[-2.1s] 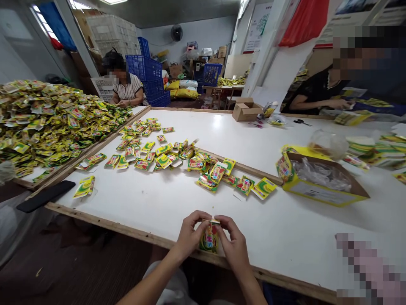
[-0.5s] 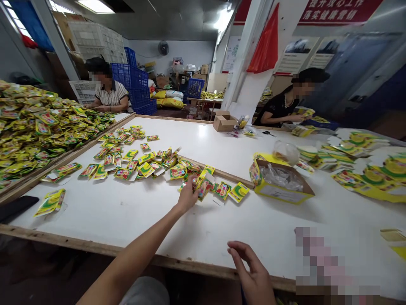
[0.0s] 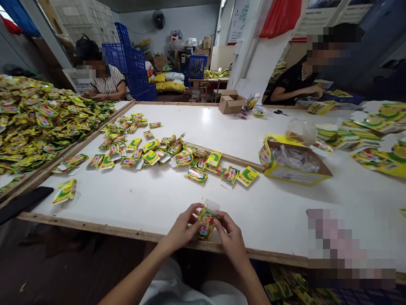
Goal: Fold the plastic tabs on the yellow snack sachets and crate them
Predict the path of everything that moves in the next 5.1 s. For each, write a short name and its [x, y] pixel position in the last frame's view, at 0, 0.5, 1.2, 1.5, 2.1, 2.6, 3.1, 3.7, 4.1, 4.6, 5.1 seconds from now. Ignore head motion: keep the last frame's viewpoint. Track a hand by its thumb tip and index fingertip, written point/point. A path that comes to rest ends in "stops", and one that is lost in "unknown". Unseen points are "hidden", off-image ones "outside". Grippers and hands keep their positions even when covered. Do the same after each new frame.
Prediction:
yellow snack sachet: [206, 223] [198, 223] [193, 227] [193, 225] [270, 253] hidden hidden hidden hidden hidden hidden
yellow snack sachet: [197, 175] [197, 175] [197, 175] [197, 175] [197, 175] [210, 199] [198, 227] [197, 226] [197, 225] [288, 269] hidden
left hand: [203, 222]/[205, 207] [197, 216]/[198, 201] [197, 209]/[199, 208] [195, 211]/[198, 211] [194, 191]/[191, 183] [202, 194]/[204, 195] [196, 215]/[199, 213] [197, 216]/[200, 215] [196, 211]/[198, 211] [188, 213]/[190, 209] [187, 213]/[190, 212]
right hand: [214, 218]/[211, 215] [206, 211]/[206, 203] [200, 210]/[200, 209] [203, 212]/[200, 212] [264, 234]/[260, 229] [241, 234]/[238, 230] [206, 218]/[205, 212] [203, 215]/[201, 214] [202, 211]/[202, 212] [280, 242]/[274, 238] [246, 186]/[244, 178]

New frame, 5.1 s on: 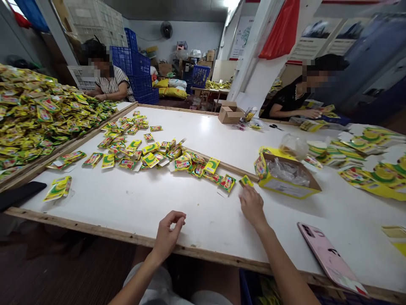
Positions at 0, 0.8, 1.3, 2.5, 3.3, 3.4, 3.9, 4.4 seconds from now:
yellow snack sachet: [246, 183] [188, 230] [185, 231] [183, 231] hidden hidden hidden hidden
yellow snack sachet: [227, 184] [227, 184] [227, 184] [227, 184] [227, 184] [227, 184] [227, 184] [206, 208]
left hand: [183, 218]/[186, 217] [189, 218]/[189, 212] [188, 214]/[189, 212] [189, 217]/[187, 217] [188, 222]/[189, 212] [187, 222]/[188, 213] [188, 225]/[190, 209] [191, 228]/[188, 206]
right hand: [241, 194]/[239, 187] [197, 215]/[195, 213] [193, 215]/[191, 213] [192, 220]/[192, 217] [259, 233]/[254, 226] [244, 216]/[239, 209] [219, 200]/[215, 193] [209, 208]/[205, 195]

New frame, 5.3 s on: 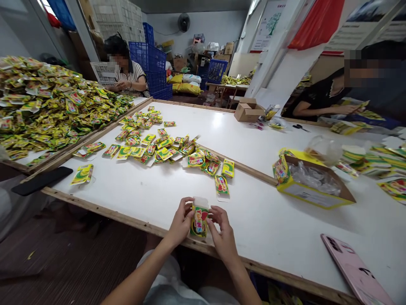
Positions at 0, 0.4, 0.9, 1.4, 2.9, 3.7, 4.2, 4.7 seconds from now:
yellow snack sachet: [200, 221] [201, 228] [201, 228] [203, 227] [309, 252] [233, 228] [227, 231] [230, 231]
left hand: [196, 211]/[195, 201] [201, 216]/[203, 212] [203, 216]/[204, 214] [205, 211]/[207, 213] [201, 217]/[203, 218] [202, 219]/[204, 220] stops
right hand: [208, 218]/[211, 208] [207, 217]/[205, 213] [207, 218]/[205, 215] [209, 212]/[207, 213] [333, 254]/[348, 249] [244, 222]/[250, 216] [235, 223]/[240, 217] [240, 222]/[243, 218]

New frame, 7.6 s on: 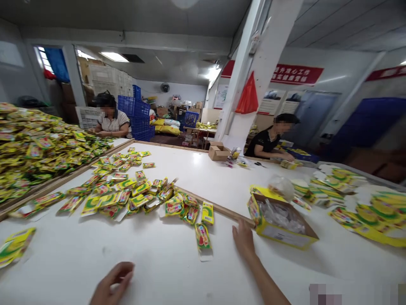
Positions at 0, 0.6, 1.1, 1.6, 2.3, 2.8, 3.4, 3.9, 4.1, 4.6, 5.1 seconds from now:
yellow snack sachet: hidden hidden hidden hidden [129, 264] [169, 290] outside outside outside outside hidden
yellow snack sachet: [207, 213] [207, 213] [200, 218] [239, 255] [239, 259] stops
bunch of yellow snack sachets: [143, 200] [139, 199] [154, 208] [178, 240] stops
long wooden stick: [214, 208] [192, 191] [178, 194] [204, 219] [229, 233] stops
left hand: [131, 270]/[130, 267] [95, 196]/[89, 195] [121, 196]/[122, 193] [141, 225]/[143, 213] [132, 271]/[126, 250] [164, 304]/[166, 276] [173, 302]/[176, 286] [175, 295]/[178, 293] [176, 289]/[179, 286] [176, 299]/[178, 289] [175, 298]/[177, 291]
right hand: [236, 227]/[233, 219] [214, 211]/[215, 211] [204, 210]/[201, 209] [242, 242]/[239, 236] [241, 271]/[239, 263] outside/[170, 278] [185, 296]/[182, 289] [182, 297]/[178, 292] [182, 292]/[180, 287] [180, 301]/[178, 291] unknown

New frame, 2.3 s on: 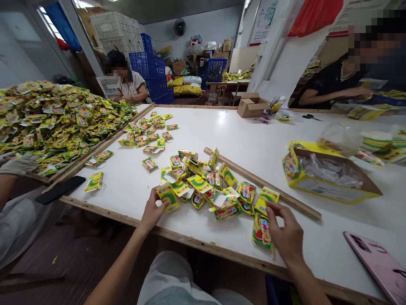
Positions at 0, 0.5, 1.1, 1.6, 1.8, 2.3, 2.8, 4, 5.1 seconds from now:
yellow snack sachet: [167, 197] [200, 213] [206, 228] [206, 228] [206, 227] [205, 229] hidden hidden hidden
yellow snack sachet: [262, 231] [262, 231] [262, 231] [262, 231] [262, 231] [262, 231] [262, 231] [209, 228] [209, 228]
left hand: [170, 200]/[164, 188] [197, 220]/[197, 205] [204, 221]/[205, 212] [205, 216]/[207, 216] [205, 213]/[208, 212] [206, 219]/[207, 214] [205, 218]/[207, 215] [205, 223]/[205, 209] [207, 212]/[209, 211]
right hand: [268, 209]/[265, 204] [201, 224]/[200, 207] [213, 218]/[210, 215] [211, 218]/[208, 215] [211, 215]/[209, 213] [209, 220]/[208, 215] unknown

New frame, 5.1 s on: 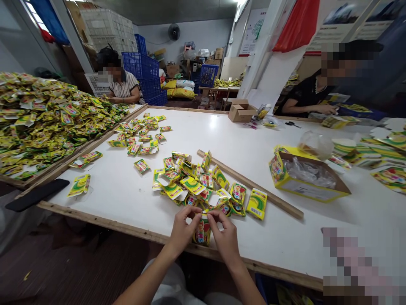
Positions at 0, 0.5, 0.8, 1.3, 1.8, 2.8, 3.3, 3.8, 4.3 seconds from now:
yellow snack sachet: [202, 230] [202, 231] [296, 280] hidden hidden hidden hidden hidden hidden
yellow snack sachet: [191, 201] [191, 201] [191, 201] [208, 228] [206, 233] [205, 230] [236, 246] hidden hidden
yellow snack sachet: hidden hidden hidden hidden hidden hidden [173, 190] [172, 195] [209, 234]
left hand: [201, 214]/[202, 213] [201, 220]/[205, 219] [207, 220]/[206, 206] [209, 211]/[208, 204] [206, 223]/[206, 218] [206, 216]/[208, 216] [190, 216]/[191, 208] [166, 191]/[167, 190] [205, 226]/[204, 216]
right hand: [208, 215]/[207, 215] [208, 224]/[205, 220] [301, 265]/[298, 260] [219, 231]/[220, 221] [214, 225]/[214, 217] [212, 216]/[211, 216] [246, 237]/[242, 233] [254, 259]/[251, 250] [216, 228]/[217, 220]

